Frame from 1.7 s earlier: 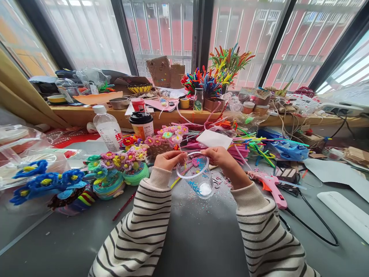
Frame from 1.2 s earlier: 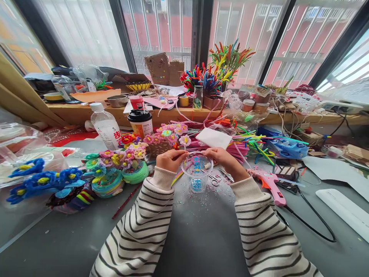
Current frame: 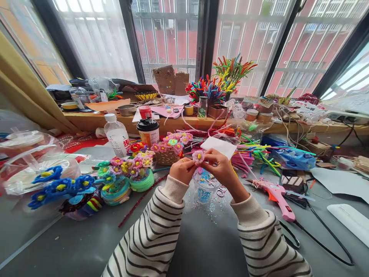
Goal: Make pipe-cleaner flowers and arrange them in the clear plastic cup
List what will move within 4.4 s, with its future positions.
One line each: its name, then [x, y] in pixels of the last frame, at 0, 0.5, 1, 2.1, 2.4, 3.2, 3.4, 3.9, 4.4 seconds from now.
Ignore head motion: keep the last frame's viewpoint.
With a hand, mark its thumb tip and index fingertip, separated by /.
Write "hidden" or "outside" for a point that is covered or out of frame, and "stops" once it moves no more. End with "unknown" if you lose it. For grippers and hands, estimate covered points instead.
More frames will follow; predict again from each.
pale pink pipe-cleaner flower: [198, 157] [202, 156] [204, 154] [204, 153] [205, 153] [203, 155] stops
mint green pipe-cleaner flower: [173, 142] [173, 142] [175, 142] [182, 143] [190, 148] [196, 148] [196, 147] [190, 144] [189, 141]
left hand: [198, 165]/[199, 167] [193, 163]/[195, 159] [175, 146]/[174, 139] [189, 149]/[178, 137] [194, 153]/[183, 138] [200, 154]/[190, 140] [201, 156]/[186, 139] [195, 151]/[183, 141] [194, 149]/[182, 139]
right hand: [197, 163]/[195, 163] [200, 160]/[199, 163] [201, 158]/[202, 161] [202, 158]/[203, 162] [202, 159]/[203, 161] [200, 160]/[200, 163] stops

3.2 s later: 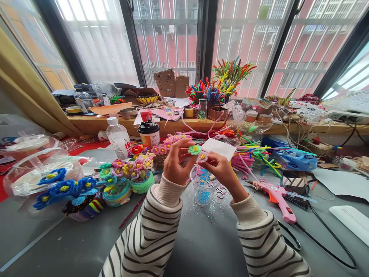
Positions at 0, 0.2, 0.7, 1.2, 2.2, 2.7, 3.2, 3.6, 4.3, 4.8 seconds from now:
mint green pipe-cleaner flower: [195, 150] [195, 149] [189, 146] [188, 143] [193, 148] [196, 146] stops
bright pink pipe-cleaner flower: hidden hidden hidden hidden hidden [170, 142] [171, 141] [173, 139] [182, 139] [192, 152]
left hand: [199, 156]/[189, 142] [199, 158]/[185, 141] [194, 153]/[182, 142] [193, 151]/[181, 141] [199, 155]/[186, 143] [165, 145]/[166, 141] [177, 152]/[175, 144] [175, 143]/[172, 137] [188, 147]/[178, 138] [195, 157]/[184, 144]

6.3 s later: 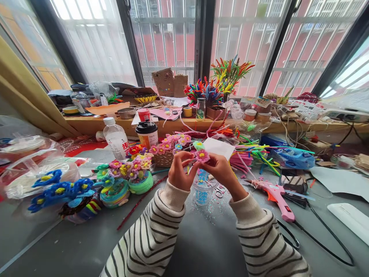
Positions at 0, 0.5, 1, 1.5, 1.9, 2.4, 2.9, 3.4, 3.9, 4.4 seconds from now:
clear plastic cup with blue print: [201, 186] [203, 188] [204, 189] [207, 187] [206, 188] [206, 189] [205, 187] [204, 181] [204, 178] [208, 185]
pale pink pipe-cleaner flower: [204, 156] [205, 157] [204, 159] [207, 157] [211, 162] [213, 164] [207, 160] [209, 160] [210, 159] [212, 158]
mint green pipe-cleaner flower: [199, 145] [198, 146] [198, 148] [200, 145] [203, 159] [205, 164] [197, 155] [179, 151] [165, 149] [206, 150]
bright pink pipe-cleaner flower: [202, 155] [200, 157] [195, 158] [194, 156] [194, 169] [196, 176] [188, 166] [174, 160] [165, 156] [199, 159]
left hand: [199, 164]/[191, 157] [198, 169]/[197, 168] [198, 169]/[195, 172] [197, 167]/[197, 166] [198, 166]/[201, 171] [198, 168]/[198, 171] [196, 165]/[193, 168] unknown
right hand: [197, 164]/[195, 161] [197, 166]/[196, 162] [197, 165]/[195, 161] [199, 164]/[197, 161] [199, 168]/[199, 166] [201, 170]/[199, 169] [208, 166]/[203, 156] [226, 147]/[210, 151] [221, 158]/[205, 157] [205, 168]/[202, 159]

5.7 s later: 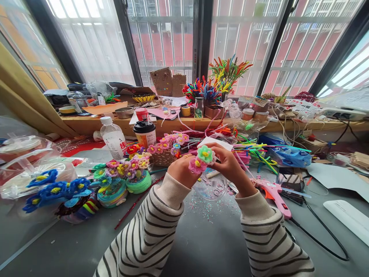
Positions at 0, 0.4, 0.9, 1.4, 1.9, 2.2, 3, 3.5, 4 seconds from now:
clear plastic cup with blue print: [210, 185] [201, 177] [200, 178] [199, 178] [197, 177] stops
pale pink pipe-cleaner flower: [212, 158] [192, 151] [190, 150] [188, 148] [176, 146] [160, 139] [152, 134] [155, 134] [158, 136]
mint green pipe-cleaner flower: [205, 154] [187, 143] [182, 142] [180, 143] [164, 147] [148, 140] [142, 136] [145, 135] [148, 135]
bright pink pipe-cleaner flower: [197, 165] [182, 153] [178, 150] [176, 150] [167, 157] [150, 148] [151, 145] stops
left hand: [201, 166]/[199, 164] [195, 165]/[192, 169] [192, 163]/[189, 166] [192, 161]/[192, 161] [191, 156]/[192, 157] [176, 148]/[177, 149] [166, 150]/[170, 152] [168, 150]/[172, 150] [170, 151]/[174, 150]
right hand: [203, 163]/[201, 157] [205, 169]/[208, 164] [207, 167]/[212, 170] [207, 165]/[211, 169] [206, 164]/[211, 170] [209, 160]/[212, 166] [251, 104]/[256, 88] unknown

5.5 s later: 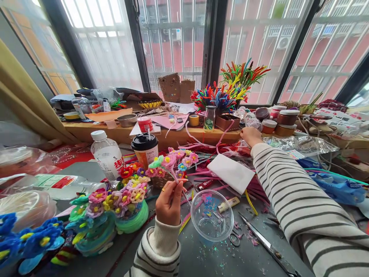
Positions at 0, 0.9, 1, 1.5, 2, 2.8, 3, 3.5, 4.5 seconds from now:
mint green pipe-cleaner flower: [156, 162] [160, 162] [161, 161] [161, 161] [161, 161] [161, 160] [161, 160] stops
thin metal wire: hidden hidden hidden hidden hidden hidden hidden [266, 126] [291, 113]

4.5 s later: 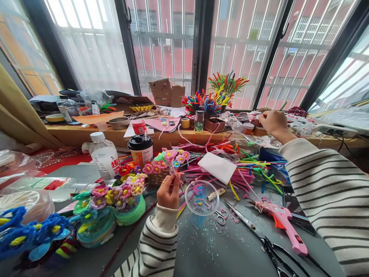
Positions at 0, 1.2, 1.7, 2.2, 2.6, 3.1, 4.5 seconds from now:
pale pink pipe-cleaner flower: [170, 155] [168, 156] [165, 156] [163, 156] [169, 156] [174, 183] [191, 133]
mint green pipe-cleaner flower: [160, 156] [158, 156] [154, 156] [151, 155] [159, 153] [165, 181] hidden
bright pink pipe-cleaner flower: [158, 167] [158, 168] [156, 169] [155, 169] [158, 169] [167, 191] hidden
thin metal wire: [261, 118] [319, 162] [276, 246] [246, 248] [248, 253] [248, 253] [223, 222]
left hand: [180, 178]/[182, 175] [177, 176]/[180, 174] [174, 176]/[176, 173] [172, 176]/[174, 174] [173, 178]/[176, 176] [174, 205]/[175, 208] [201, 167]/[208, 169]
right hand: [260, 117]/[260, 119] [327, 159]/[313, 162] [297, 255]/[289, 256] [271, 260]/[263, 254] [279, 247]/[271, 241] [286, 240]/[275, 235] [239, 236]/[227, 232]

